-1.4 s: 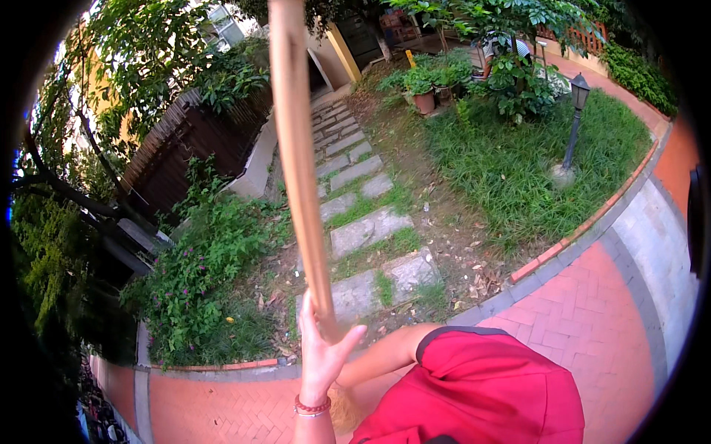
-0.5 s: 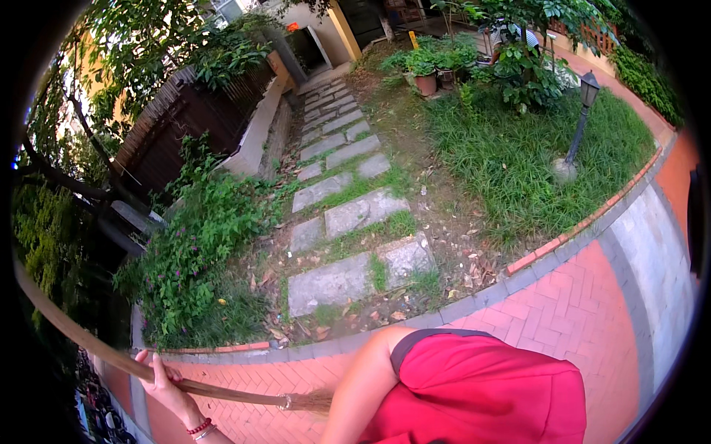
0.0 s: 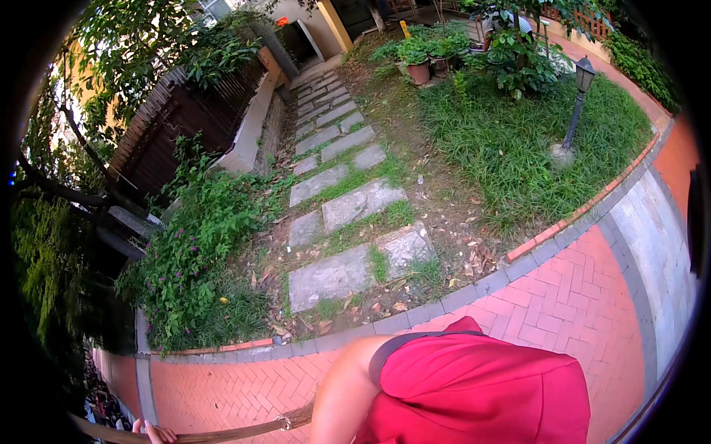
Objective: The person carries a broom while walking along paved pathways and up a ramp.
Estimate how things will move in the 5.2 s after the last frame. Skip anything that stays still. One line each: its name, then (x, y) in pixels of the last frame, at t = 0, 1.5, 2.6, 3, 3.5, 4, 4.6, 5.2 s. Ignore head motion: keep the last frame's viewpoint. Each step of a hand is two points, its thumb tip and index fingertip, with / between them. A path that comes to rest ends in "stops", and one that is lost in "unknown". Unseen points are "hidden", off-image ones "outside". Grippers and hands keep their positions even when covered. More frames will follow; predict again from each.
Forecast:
straw broom with wooden handle: (200, 437) (202, 424) (208, 412) (210, 412) (254, 355) (351, 343) (434, 346) (408, 338)
left hand: (149, 423)/(142, 422) (198, 402)/(178, 389) (200, 389)/(180, 389) (207, 387)/(189, 385) (282, 350)/(257, 342) (363, 323)/(333, 302) (405, 386)/(403, 379) (399, 381)/(397, 378)
right hand: outside outside (451, 371)/(450, 378) (461, 359)/(459, 357) (349, 420)/(346, 420) (350, 358)/(345, 349) (446, 350)/(450, 345) (422, 345)/(424, 337)

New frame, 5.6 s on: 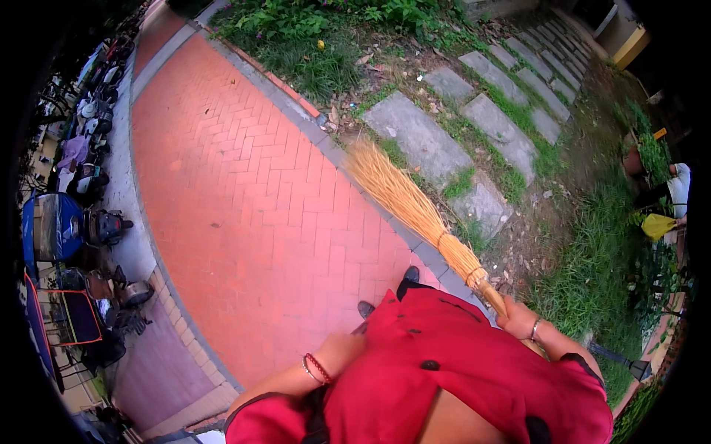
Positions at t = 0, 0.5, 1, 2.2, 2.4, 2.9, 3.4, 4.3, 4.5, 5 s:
straw broom with wooden handle: (489, 294) (481, 179) (411, 187) (299, 125) (258, 149) (222, 186) (172, 158) (244, 194) (253, 195) (274, 158)
left hand: (361, 347)/(358, 344) (352, 379)/(347, 377) (317, 345)/(317, 346) (312, 300)/(312, 306) (309, 303)/(313, 309) (295, 275)/(301, 275) (267, 183)/(274, 182) (286, 106)/(291, 107) (282, 105)/(286, 105) (317, 35)/(349, 23)
right hand: (499, 318)/(506, 306) (494, 210)/(500, 199) (416, 205)/(421, 200) (317, 135)/(318, 131) (273, 153)/(274, 149) (230, 165)/(228, 163) (181, 143)/(180, 142) (228, 186)/(230, 189) (237, 184)/(241, 189) (238, 165)/(246, 172)

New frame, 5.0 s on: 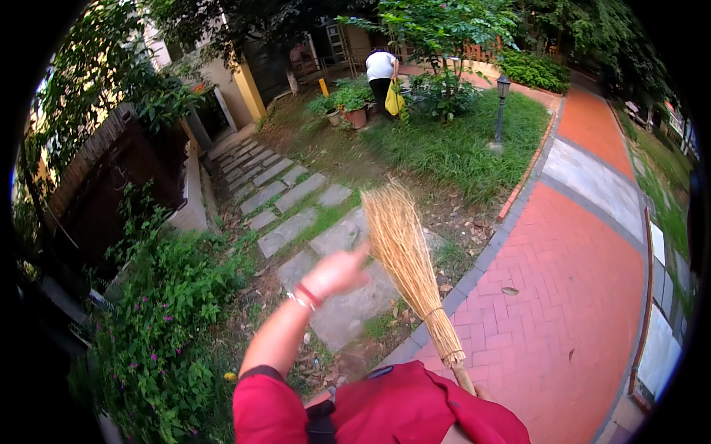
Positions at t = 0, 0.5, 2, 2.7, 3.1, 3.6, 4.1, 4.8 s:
straw broom with wooden handle: (454, 361) (447, 358) (502, 415) (477, 343) (533, 350) (624, 356) (640, 396) (641, 378)
left hand: (367, 280)/(367, 246) (337, 166)/(322, 116) (448, 404)/(460, 394) (457, 343)/(464, 337) (518, 330)/(525, 328) (599, 333)/(600, 335) (648, 327)/(646, 328) (662, 352)/(659, 353)
right hand: (465, 397)/(467, 392) (455, 394)/(457, 382) (488, 429)/(484, 429) (475, 360)/(479, 361) (524, 368)/(528, 369) (615, 363)/(613, 366) (636, 389)/(631, 397) (640, 381)/(634, 390)

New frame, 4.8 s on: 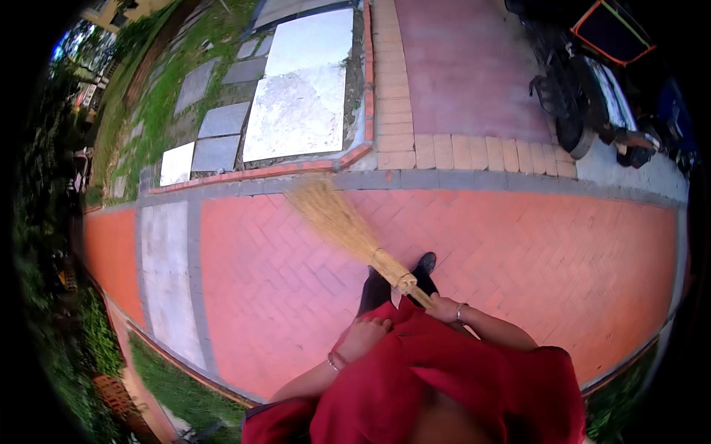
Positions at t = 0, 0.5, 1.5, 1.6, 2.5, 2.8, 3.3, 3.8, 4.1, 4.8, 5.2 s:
straw broom with wooden handle: (416, 292) (458, 351) (347, 365) (347, 364) (342, 280) (380, 331) (399, 185) (432, 204) (476, 276) (468, 218) (443, 353)
left hand: (389, 330)/(387, 324) (354, 312)/(358, 306) (291, 333)/(298, 326) (287, 334)/(295, 326) (269, 216)/(276, 215) (287, 193)/(293, 194) (331, 169)/(339, 165) (375, 138)/(382, 138) (421, 129)/(433, 134) (467, 161)/(476, 174) (474, 228)/(480, 238)
right hand: (431, 313)/(439, 304) (459, 390)/(470, 380) (339, 394)/(354, 392) (336, 392)/(351, 390) (322, 291)/(326, 296) (358, 331)/(360, 336) (380, 203)/(385, 209) (415, 210)/(418, 221) (460, 270)/(457, 279) (464, 213)/(462, 219) (435, 348)/(428, 351)

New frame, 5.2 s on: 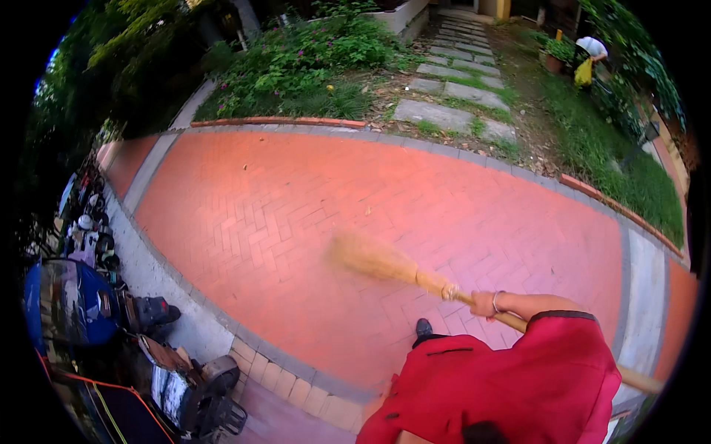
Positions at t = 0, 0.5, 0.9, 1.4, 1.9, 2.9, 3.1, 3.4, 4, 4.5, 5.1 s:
straw broom with wooden handle: (464, 297) (428, 259) (425, 220) (391, 173) (376, 165) (493, 155) (499, 139) (479, 106) (447, 142) (419, 221) (364, 366)
left hand: (393, 395)/(388, 381) (393, 331)/(390, 315) (354, 278)/(352, 267) (356, 210)/(356, 202) (386, 179)/(379, 176) (444, 196)/(433, 191) (447, 198)/(436, 193) (455, 198)/(442, 195) (468, 184)/(457, 186) (472, 245)/(463, 251) (454, 362)/(447, 368)
right hand: (472, 310)/(477, 304) (438, 273)/(442, 270) (430, 230)/(437, 231) (392, 183)/(398, 188) (376, 169)/(378, 174) (501, 160)/(503, 160) (506, 146)/(507, 145) (486, 115)/(488, 115) (470, 145)/(466, 142) (438, 202)/(431, 202) (376, 339)/(361, 341)

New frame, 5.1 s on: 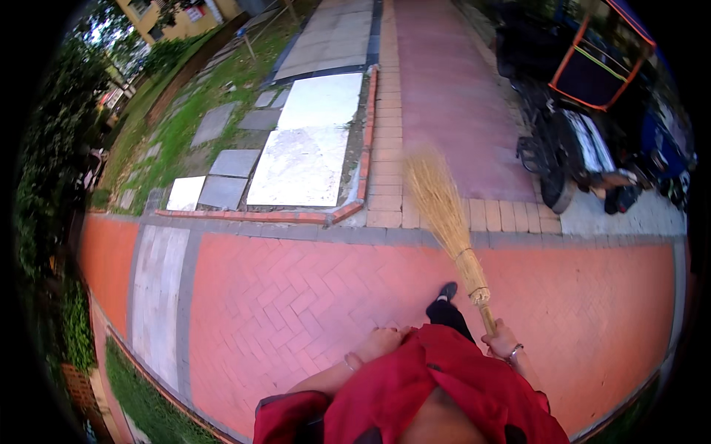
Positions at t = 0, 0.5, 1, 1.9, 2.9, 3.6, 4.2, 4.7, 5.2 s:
straw broom with wooden handle: (483, 306) (495, 177) (478, 95) (436, 40) (458, 31) (406, 7) (442, 18) (426, 7) outside
left hand: (404, 341)/(407, 330) (432, 217)/(428, 213) (421, 115)/(418, 121) (413, 43)/(412, 48) (397, 14)/(397, 18) (389, 8)/(391, 11) (388, 4)/(391, 7) outside/(392, 0) outside
right hand: (483, 338)/(493, 329) (503, 201)/(506, 196) (481, 103)/(483, 107) (443, 45)/(445, 46) (445, 36)/(446, 39) (405, 8)/(406, 9) (438, 18)/(437, 19) (423, 8)/(423, 8) outside

